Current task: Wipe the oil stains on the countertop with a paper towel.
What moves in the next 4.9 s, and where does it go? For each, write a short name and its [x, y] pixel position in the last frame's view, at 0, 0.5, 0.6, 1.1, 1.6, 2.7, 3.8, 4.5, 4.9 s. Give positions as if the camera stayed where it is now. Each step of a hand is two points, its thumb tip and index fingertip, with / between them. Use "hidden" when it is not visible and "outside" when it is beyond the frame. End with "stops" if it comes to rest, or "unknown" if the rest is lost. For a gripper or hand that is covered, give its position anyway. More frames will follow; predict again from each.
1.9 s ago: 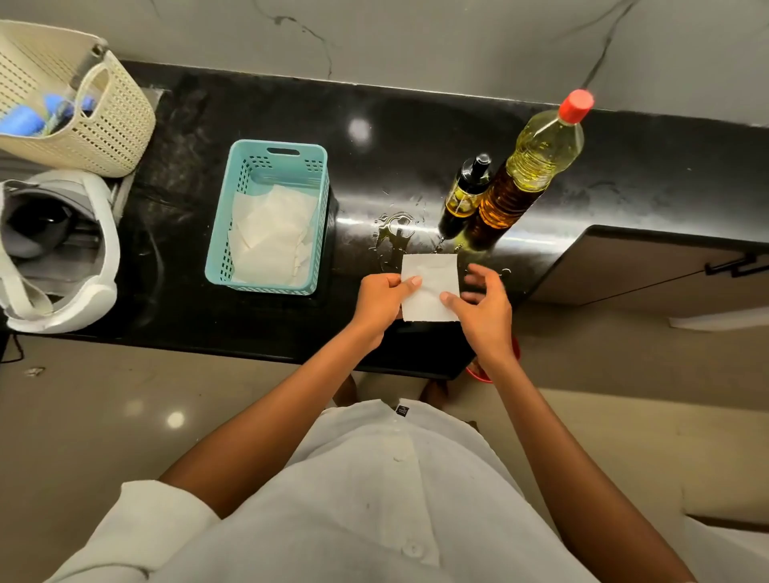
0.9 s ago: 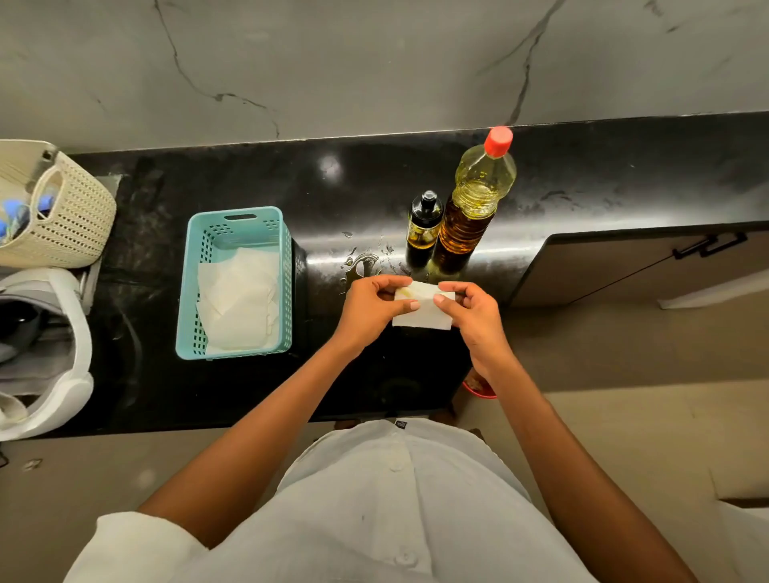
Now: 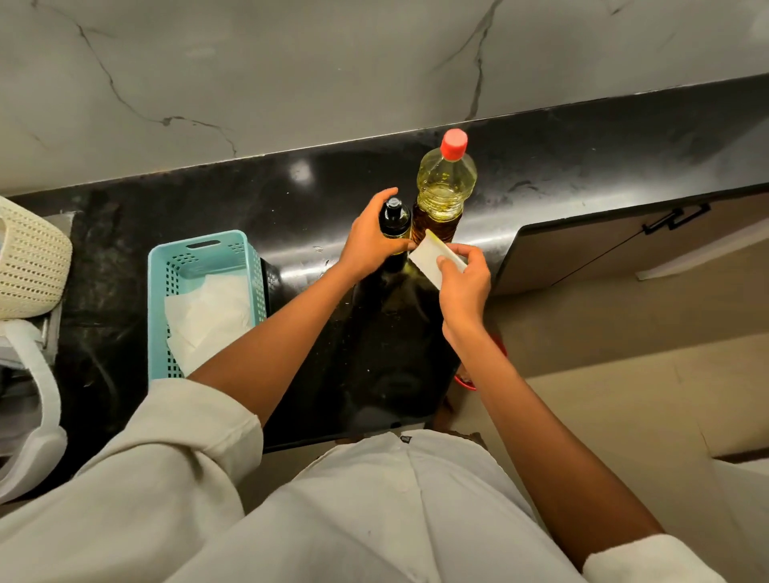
folded white paper towel: [435, 258] [385, 208] [381, 206] [392, 196] [394, 203] [395, 207] [387, 210] hidden hidden
small glass oil dispenser with black top: [394, 225] [374, 234] [372, 234] [380, 225] [376, 226] [378, 231] [372, 231] [372, 229] [365, 222]
left hand: [410, 246]/[392, 200] [392, 244]/[377, 218] [390, 243]/[376, 216] [375, 239]/[363, 208] [379, 234]/[377, 210] [391, 241]/[385, 228] [391, 255]/[382, 224] [398, 254]/[376, 212] [390, 247]/[370, 211]
right hand: [445, 259]/[445, 250] [397, 239]/[400, 212] [391, 244]/[392, 215] [366, 228]/[399, 204] [366, 238]/[397, 210] [370, 241]/[400, 214] [397, 215]/[389, 211] [405, 213]/[367, 230] [399, 205]/[368, 212]

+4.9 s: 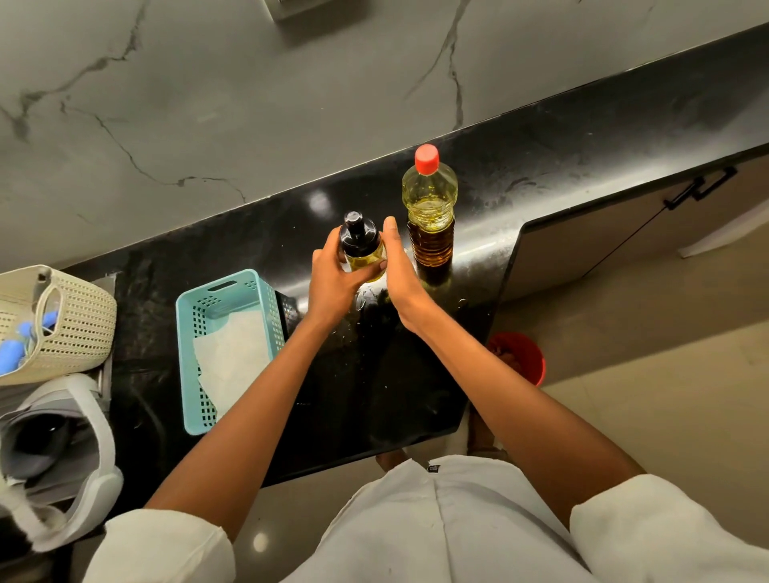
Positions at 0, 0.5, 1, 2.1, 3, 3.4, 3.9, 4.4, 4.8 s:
folded white paper towel: hidden [367, 225] [374, 226] [380, 271] [362, 292] [355, 305] [400, 325] [421, 337] [419, 335]
small glass oil dispenser with black top: [362, 244] [357, 247] [354, 243] [357, 234] [335, 290] [316, 275] [313, 229] [320, 227] [322, 231]
left hand: [384, 265]/[362, 234] [381, 275]/[362, 238] [382, 268]/[354, 225] [389, 251]/[347, 213] [368, 310]/[332, 273] [349, 290]/[313, 261] [341, 245]/[313, 222] [346, 245]/[318, 220] [340, 254]/[299, 229]
right hand: [386, 224]/[362, 235] [359, 241]/[368, 225] [363, 254]/[384, 227] [409, 235]/[352, 254] [355, 279]/[347, 284] [351, 297]/[344, 298] [411, 319]/[405, 316] [435, 333]/[431, 328] [433, 335]/[432, 326]

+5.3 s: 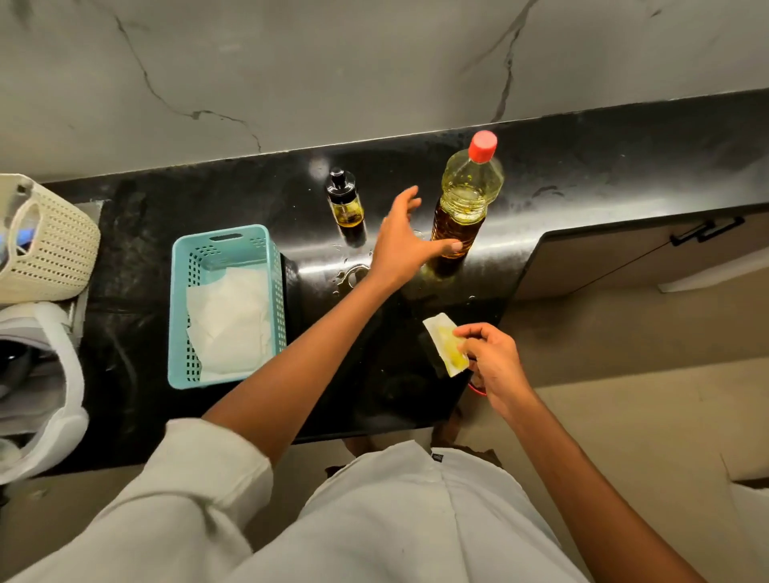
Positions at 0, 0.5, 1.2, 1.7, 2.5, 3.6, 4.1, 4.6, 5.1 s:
folded white paper towel: [447, 344] [468, 339] [477, 326] [481, 326] [476, 299] [410, 220] [442, 244] [328, 283] [420, 280]
large oil bottle with red cap: [465, 198] [465, 199] [421, 164] [381, 137] [380, 144] stops
left hand: [460, 243]/[416, 193] [491, 224]/[450, 190] [446, 168]/[414, 158] [411, 141]/[373, 134] [377, 273]/[363, 246] [300, 419]/[292, 369] [297, 416]/[298, 370] [299, 423]/[300, 379] [319, 417]/[297, 376]
right hand: [462, 344]/[454, 333] [473, 341]/[471, 330] [483, 329]/[481, 319] [489, 332]/[489, 317] [472, 329]/[468, 295] [368, 242]/[405, 217] [406, 264]/[445, 240] [309, 319]/[322, 282] [397, 286]/[435, 257]

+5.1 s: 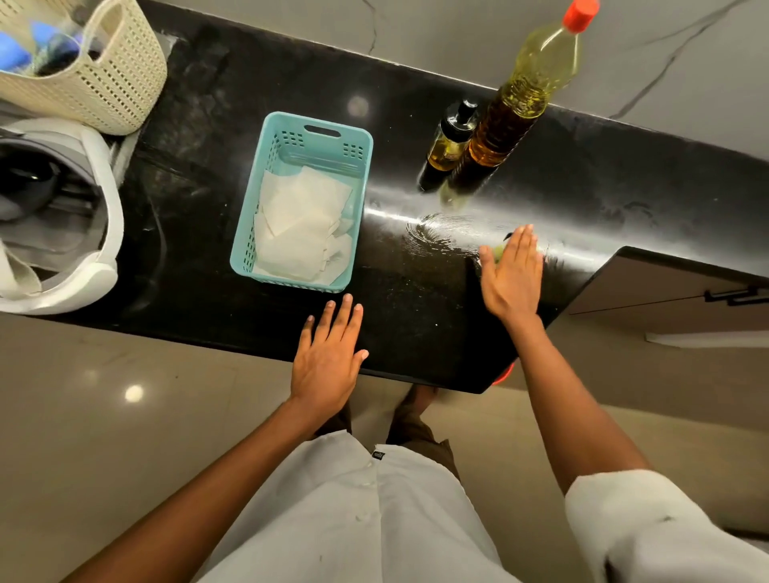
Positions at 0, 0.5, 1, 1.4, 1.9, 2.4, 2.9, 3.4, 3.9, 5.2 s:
folded white paper towel: [505, 250] [499, 255] [423, 271] [437, 276] [408, 281] [451, 287] hidden hidden hidden hidden
right hand: [485, 247]/[523, 233] [471, 255]/[514, 240] [405, 294]/[438, 258] [451, 282]/[472, 259] [423, 293]/[423, 289] [443, 294]/[454, 294] [581, 266]/[580, 251] [455, 315]/[475, 274] [431, 281]/[461, 247] [504, 245]/[542, 239]

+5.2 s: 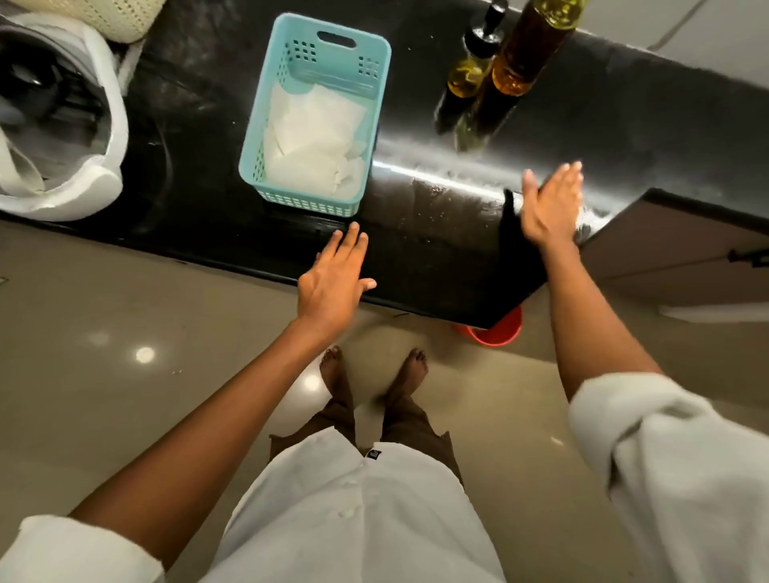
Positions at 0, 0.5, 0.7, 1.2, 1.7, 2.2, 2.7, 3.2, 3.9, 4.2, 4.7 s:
right hand: [524, 171]/[565, 173] [468, 271]/[494, 236] [507, 203]/[544, 190] [454, 298]/[483, 260] [409, 282]/[436, 239] [586, 191]/[610, 180] [413, 295]/[427, 240] [422, 314]/[449, 264] [409, 297]/[434, 248] [559, 212]/[598, 203] [398, 287]/[410, 237]

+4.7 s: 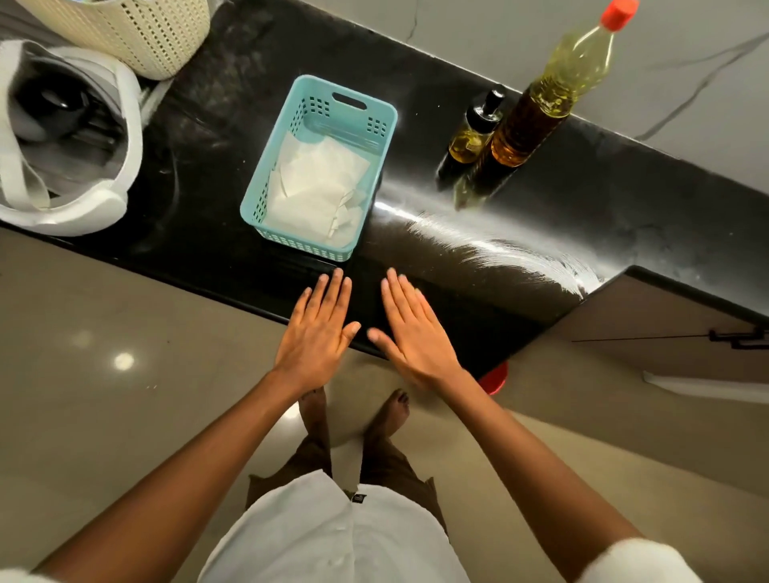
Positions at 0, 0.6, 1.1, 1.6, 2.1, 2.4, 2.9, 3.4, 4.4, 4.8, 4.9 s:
folded white paper towel: hidden hidden [485, 329] [482, 317] [617, 394] [537, 384] hidden hidden hidden hidden hidden
white paper towel: hidden hidden hidden hidden hidden hidden [311, 193] [311, 193] [430, 228] [475, 291] [469, 291]
right hand: [379, 336]/[397, 288] [405, 305]/[424, 270] [497, 337]/[495, 332] [489, 346]/[484, 338] [629, 402]/[629, 404] [556, 419]/[558, 409] [431, 262]/[437, 265] [312, 205]/[304, 182] [455, 237]/[459, 236] [492, 290]/[486, 290] [475, 296]/[480, 301]

